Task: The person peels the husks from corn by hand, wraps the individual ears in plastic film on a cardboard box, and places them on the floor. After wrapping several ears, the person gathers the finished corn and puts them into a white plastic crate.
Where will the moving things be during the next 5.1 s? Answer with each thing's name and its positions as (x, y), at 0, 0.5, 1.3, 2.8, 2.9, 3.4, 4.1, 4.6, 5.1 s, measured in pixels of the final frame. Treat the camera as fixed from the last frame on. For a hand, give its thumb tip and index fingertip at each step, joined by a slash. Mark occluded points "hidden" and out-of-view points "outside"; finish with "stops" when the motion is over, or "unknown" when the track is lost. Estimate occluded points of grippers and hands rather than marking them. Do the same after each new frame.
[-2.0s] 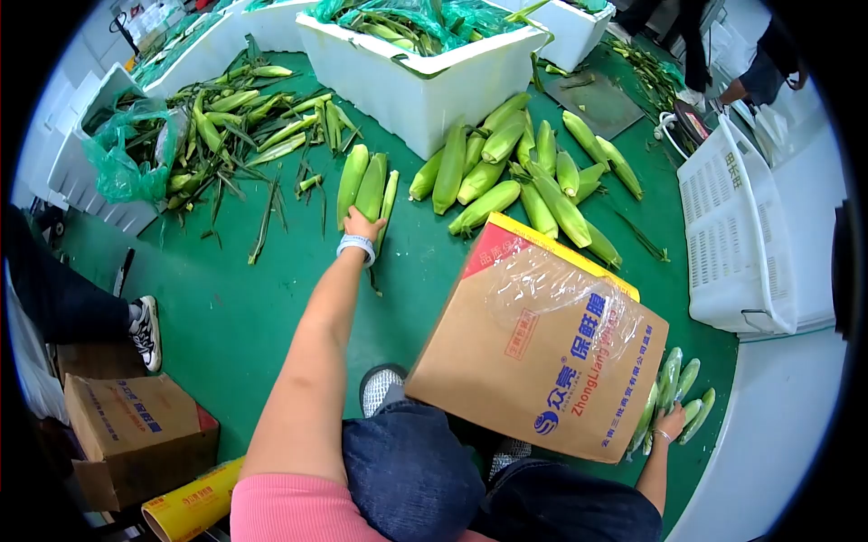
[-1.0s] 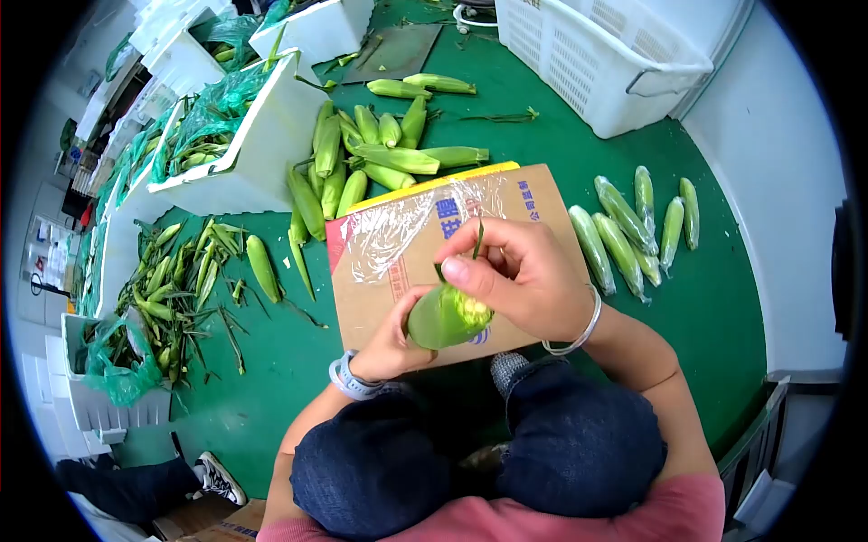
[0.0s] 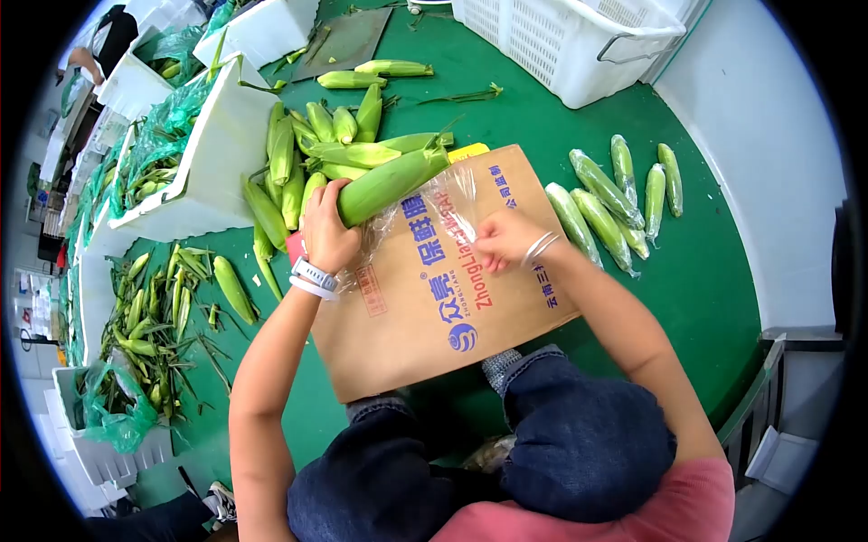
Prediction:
ear of corn: (391, 186) (428, 197) (462, 334) (337, 290) (334, 304) (525, 201) (599, 172) (612, 182) (612, 182)
ear of corn: (235, 289) (235, 289) (235, 289) (235, 289) (235, 289) (235, 289) (228, 283) (218, 270) (412, 195)
left hand: (346, 223)/(345, 185) (397, 246)/(389, 210) (420, 403)/(413, 398) (325, 286)/(350, 264) (310, 264)/(318, 260) (339, 250)/(375, 287) (250, 301)/(227, 307) (232, 277)/(241, 268) (362, 226)/(361, 195)
right hand: (482, 236)/(496, 233) (385, 228)/(389, 200) (426, 365)/(418, 336) (387, 362)/(367, 352) (405, 363)/(395, 334) (548, 197)/(555, 175) (568, 170)/(570, 150) (490, 206)/(522, 207) (554, 182)/(554, 193)

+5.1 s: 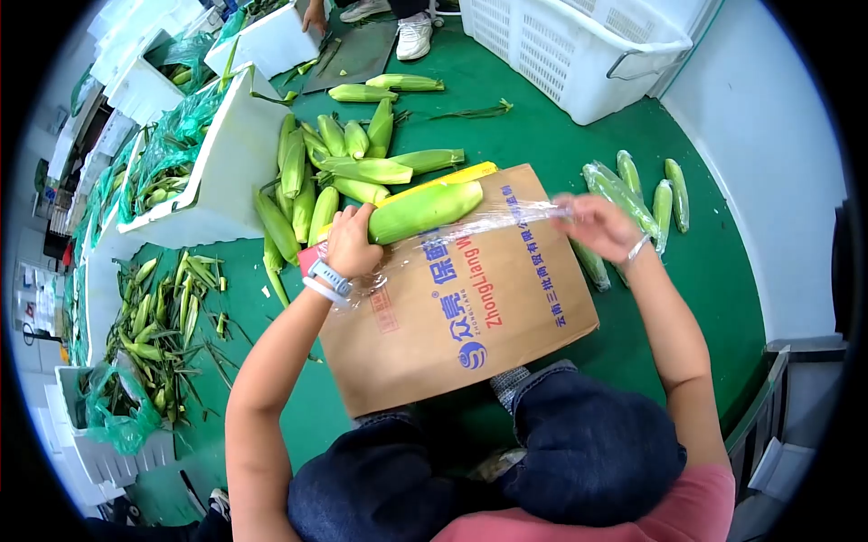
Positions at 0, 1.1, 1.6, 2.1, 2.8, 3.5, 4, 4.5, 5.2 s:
ear of corn: (423, 213) (451, 374) (445, 231) (419, 453) (376, 316) (630, 153) (652, 193) stops
ear of corn: (366, 169) (366, 169) (366, 169) (366, 169) (366, 169) (365, 171) (293, 168) (365, 313) (297, 414)
yellow roll of plastic film: (427, 186) (427, 186) (399, 199) (402, 199) (411, 196) stops
left hand: (374, 244)/(374, 212) (432, 418)/(426, 415) (448, 274)/(430, 216) (389, 470)/(420, 447) (308, 267)/(314, 263) (386, 180)/(395, 157) (243, 148)/(257, 149) (291, 297)/(332, 270) (205, 377)/(244, 350)
right hand: (564, 205)/(564, 216) (465, 379)/(448, 343) (448, 184)/(445, 179) (456, 212)/(452, 198) (430, 351)/(421, 327) (638, 192)/(659, 182) (559, 173)/(559, 151) (453, 372)/(415, 326) (377, 498)/(386, 473)

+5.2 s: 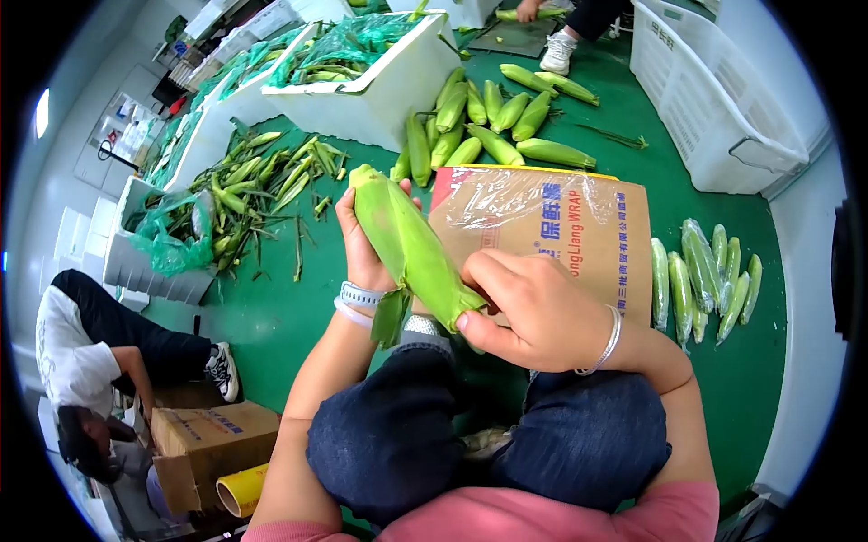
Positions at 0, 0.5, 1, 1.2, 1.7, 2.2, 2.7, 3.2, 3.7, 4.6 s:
ear of corn: (411, 248) (488, 224) (505, 222) (490, 214) (549, 146) (556, 174) (540, 223) (539, 237) (545, 257) (581, 176)
yellow roll of plastic film: (532, 169) (532, 169) (532, 169) (532, 169) (532, 169) (532, 169) (532, 169) (554, 169) (557, 172) (564, 172)
left hand: (350, 186)/(397, 183) (492, 194)/(517, 208) (512, 196)/(536, 202) (488, 192)/(509, 205) (521, 167)/(529, 131) (530, 195)/(537, 167) (438, 247)/(433, 255) (565, 271)/(562, 222) (536, 277)/(554, 250) (562, 113)/(549, 112)
right hand: (468, 308)/(486, 291) (494, 282)/(502, 284) (551, 225)/(531, 230) (504, 295)/(516, 289) (595, 214)/(603, 227) (546, 177)/(551, 156) (558, 248)/(557, 215) (543, 186)/(544, 164) (574, 186)/(576, 183) (600, 227)/(610, 205)

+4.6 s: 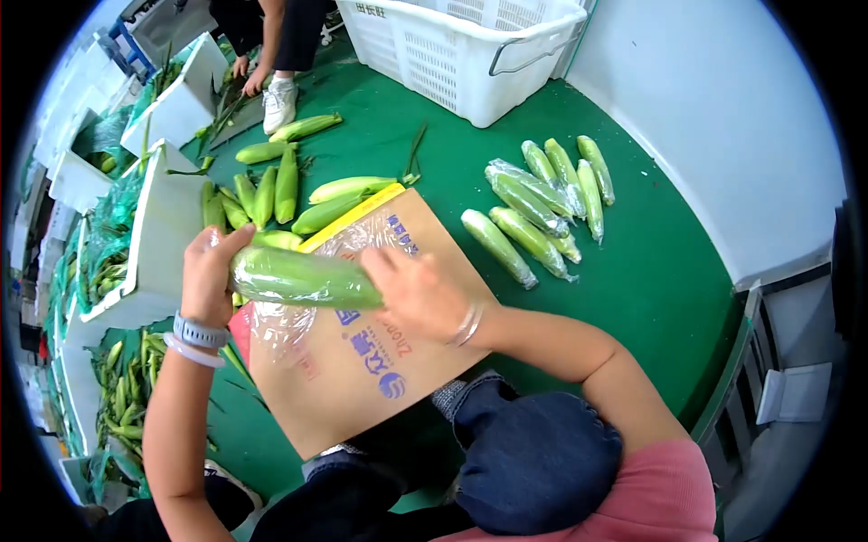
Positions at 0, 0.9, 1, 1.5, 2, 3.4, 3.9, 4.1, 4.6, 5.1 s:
ear of corn: (330, 213) (306, 182) (276, 205) (335, 279) (312, 283) (339, 258) (352, 434) (272, 447) (330, 356) (558, 243)
yellow roll of plastic film: (353, 217) (353, 217) (353, 217) (353, 217) (353, 217) (334, 229) (340, 233) (351, 225) stops
left hand: (252, 225)/(241, 234) (302, 219)/(291, 188) (279, 241)/(275, 210) (324, 316)/(310, 268) (246, 281)/(247, 289) (357, 302)/(324, 239) (340, 452)/(354, 422) (214, 427)/(295, 421) (258, 317)/(252, 309) (412, 273)/(475, 317)
right hand: (369, 306)/(362, 276) (400, 250)/(428, 244) (389, 265)/(413, 262) (382, 237)/(385, 249) (330, 205)/(334, 218) (328, 228)/(330, 222) (338, 246)/(337, 236) (348, 285)/(339, 258) (380, 375)/(365, 337) (556, 297)/(580, 279)

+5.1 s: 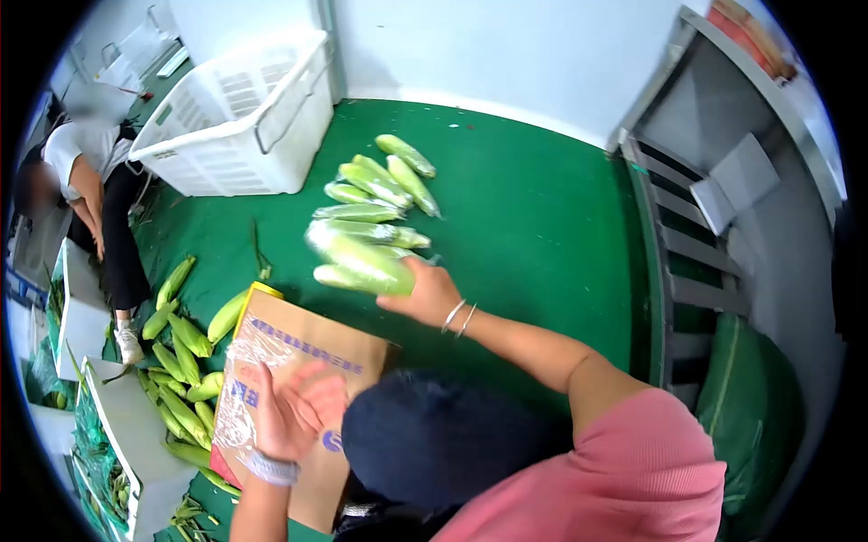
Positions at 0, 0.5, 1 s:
ear of corn: (362, 259) (463, 243) (361, 194)
left hand: (254, 363)/(317, 363) (336, 268)/(341, 283) (335, 269)/(336, 295)
right hand: (384, 301)/(400, 272) (475, 274)/(490, 244) (383, 219)/(381, 187)

